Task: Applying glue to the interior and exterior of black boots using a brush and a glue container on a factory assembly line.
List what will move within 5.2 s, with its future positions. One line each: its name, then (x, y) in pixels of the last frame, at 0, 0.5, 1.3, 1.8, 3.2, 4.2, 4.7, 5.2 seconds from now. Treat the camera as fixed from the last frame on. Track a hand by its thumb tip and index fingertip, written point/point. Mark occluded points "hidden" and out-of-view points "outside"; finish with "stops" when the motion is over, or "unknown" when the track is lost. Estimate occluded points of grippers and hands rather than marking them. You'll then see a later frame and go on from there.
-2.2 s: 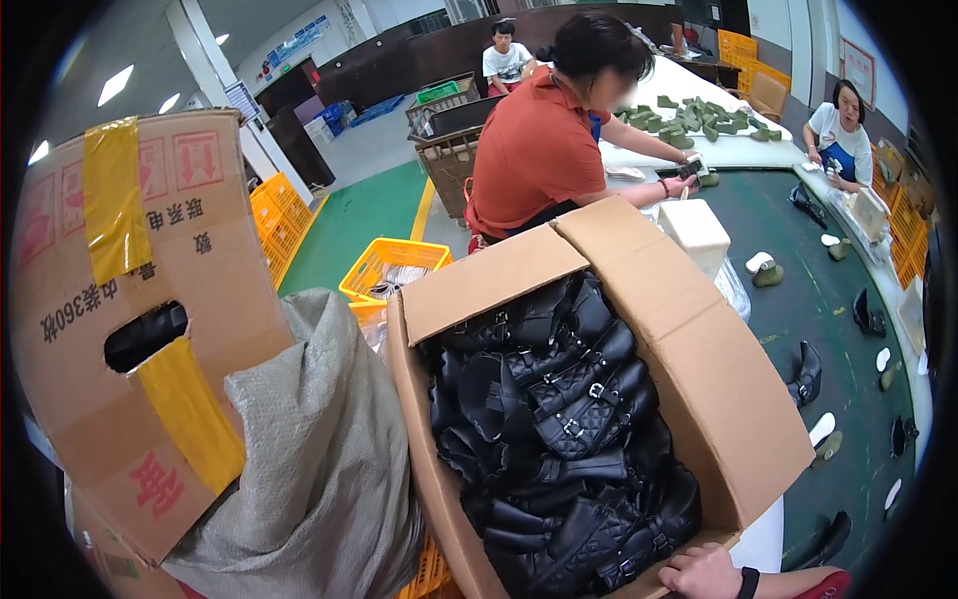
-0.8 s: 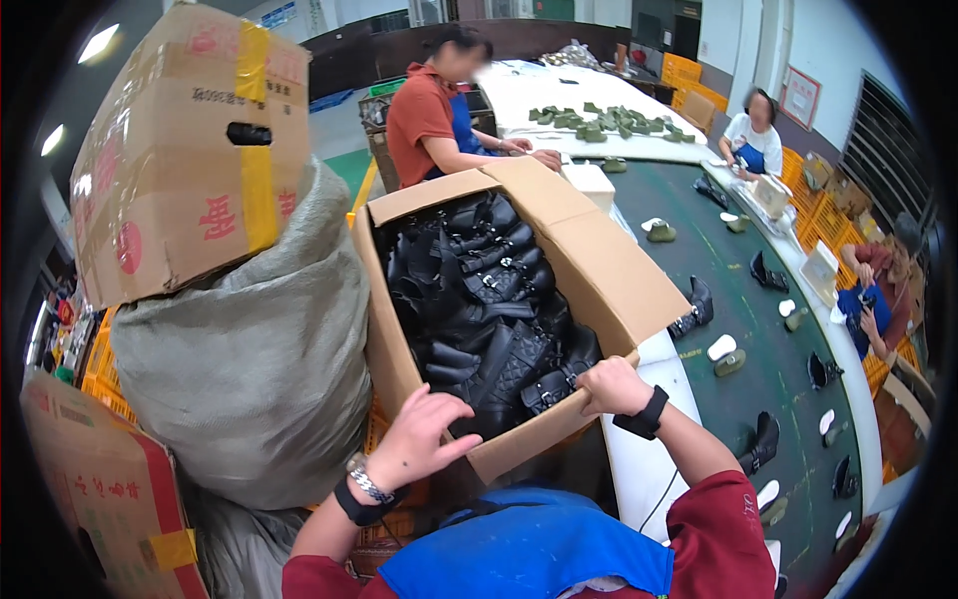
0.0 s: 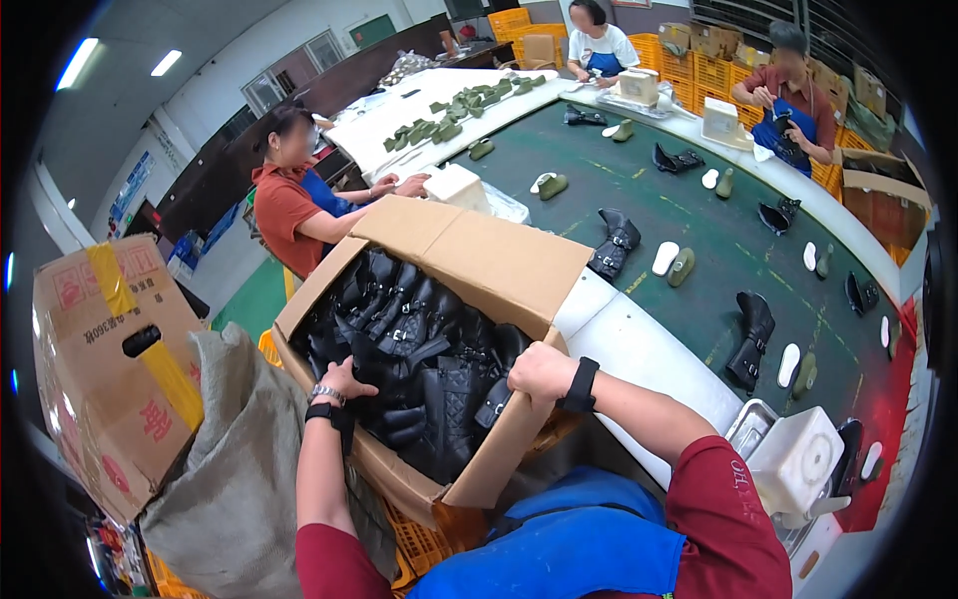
black buckled boot upper: hidden hidden hidden hidden (630, 379) (703, 390) (703, 401) (701, 401)
black buckled boot upper: (364, 356) (359, 353) (349, 349) (347, 323) (626, 221) (653, 330) (645, 348) (636, 356)
stack of black boot uppers: hidden hidden hidden hidden (553, 335) (628, 356) (625, 361) (618, 361)
left hand: (377, 396)/(350, 357) (373, 392)/(349, 358) (377, 367)/(370, 354) (377, 359)/(360, 349) (587, 317)/(572, 247) (652, 393)/(655, 375) (643, 407)/(653, 382) (639, 415)/(648, 385)
right hand: (540, 398)/(528, 387) (543, 400)/(531, 389) (540, 401)/(528, 388) (543, 396)/(525, 383) (656, 457)/(718, 381) (654, 537)/(651, 524) (629, 538)/(625, 529) (656, 594)/(661, 591)

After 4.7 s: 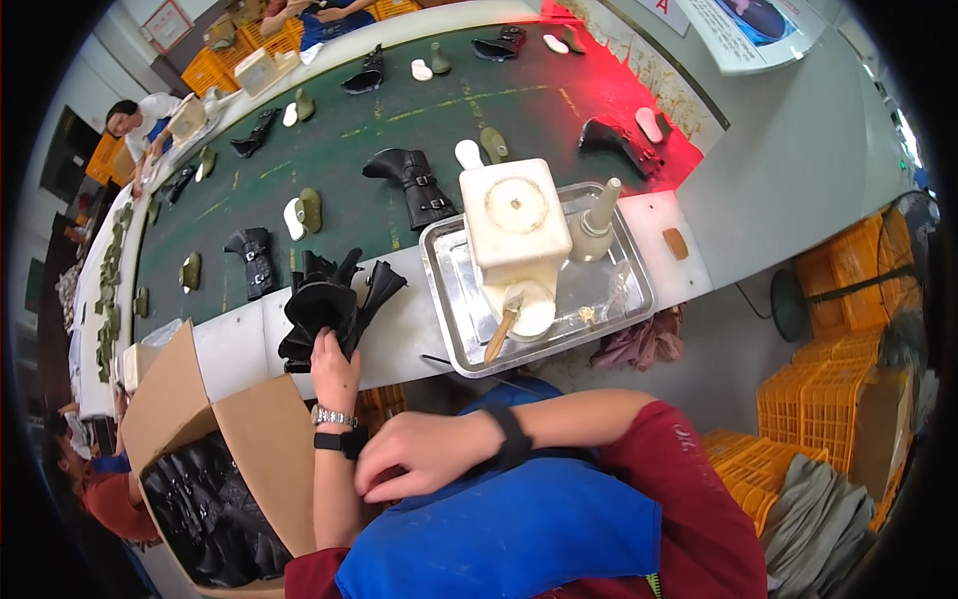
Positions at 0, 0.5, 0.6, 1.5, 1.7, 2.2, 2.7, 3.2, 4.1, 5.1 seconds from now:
black buckled boot upper: (374, 295) (365, 301) (366, 302) (365, 337) stops
black buckled boot upper: (320, 307) (325, 319) (334, 317) (396, 301) (396, 303) (384, 307) (381, 312) (379, 308) (339, 286) (332, 277)
stack of black boot uppers: (302, 344) (297, 352) (299, 351) (331, 344) (313, 349) (320, 340) (312, 355) (307, 346) (295, 350) (235, 371)
left hand: (353, 352)/(332, 331) (356, 361)/(331, 338) (363, 363)/(336, 338) (403, 391)/(383, 346) (388, 387)/(379, 348) (312, 347)/(318, 321) (297, 350)/(317, 330) (296, 330)/(296, 331) (289, 333)/(309, 313) (352, 287)/(344, 242)
right hand: (379, 498)/(375, 491) (558, 437)/(562, 428) (519, 428)/(521, 420) (399, 336)/(386, 325) (406, 332)/(394, 323) (406, 332)/(393, 321) (413, 351)/(396, 321) (415, 346)/(400, 317) (407, 355)/(387, 315) (416, 393)/(411, 380)

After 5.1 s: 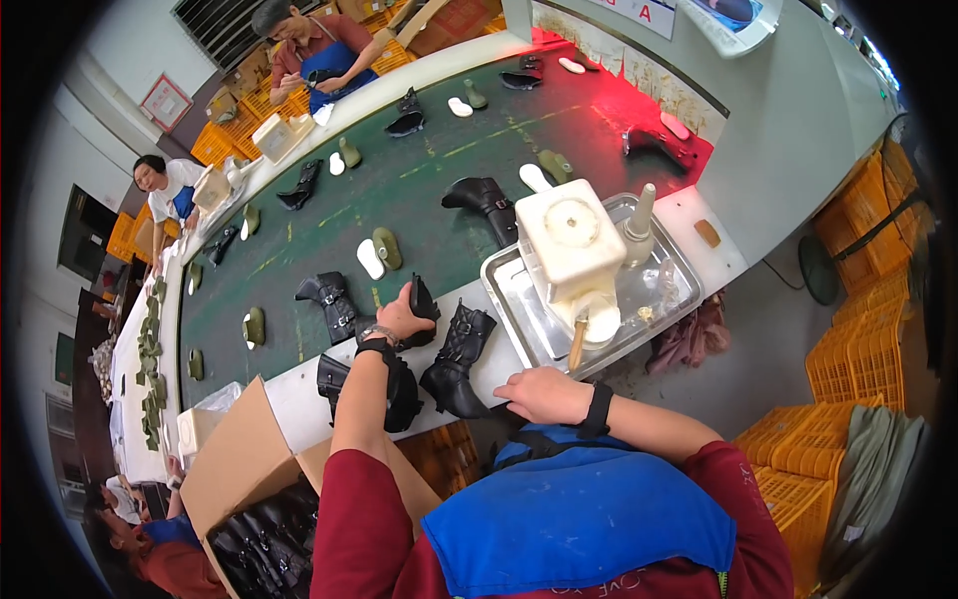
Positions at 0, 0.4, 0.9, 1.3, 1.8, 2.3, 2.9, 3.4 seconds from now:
black buckled boot upper: (458, 361) (458, 361) (458, 361) (466, 353) (461, 293) (551, 265) (562, 311) (565, 327)
black buckled boot upper: (415, 311) (340, 304) (384, 389) (420, 391) stops
left hand: (426, 324)/(411, 282) (313, 293)/(318, 276) (341, 370)/(339, 355) (467, 367)/(444, 316) (431, 278)/(461, 277) (480, 326)/(432, 304) (556, 363)/(516, 300) (550, 380)/(522, 316)
right hand: (514, 408)/(507, 398) (509, 417)/(504, 408) (511, 420)/(508, 412) (540, 423)/(533, 412) (584, 390)/(574, 370) (570, 305)/(589, 320) (563, 344)/(567, 343) (590, 322)/(569, 310)

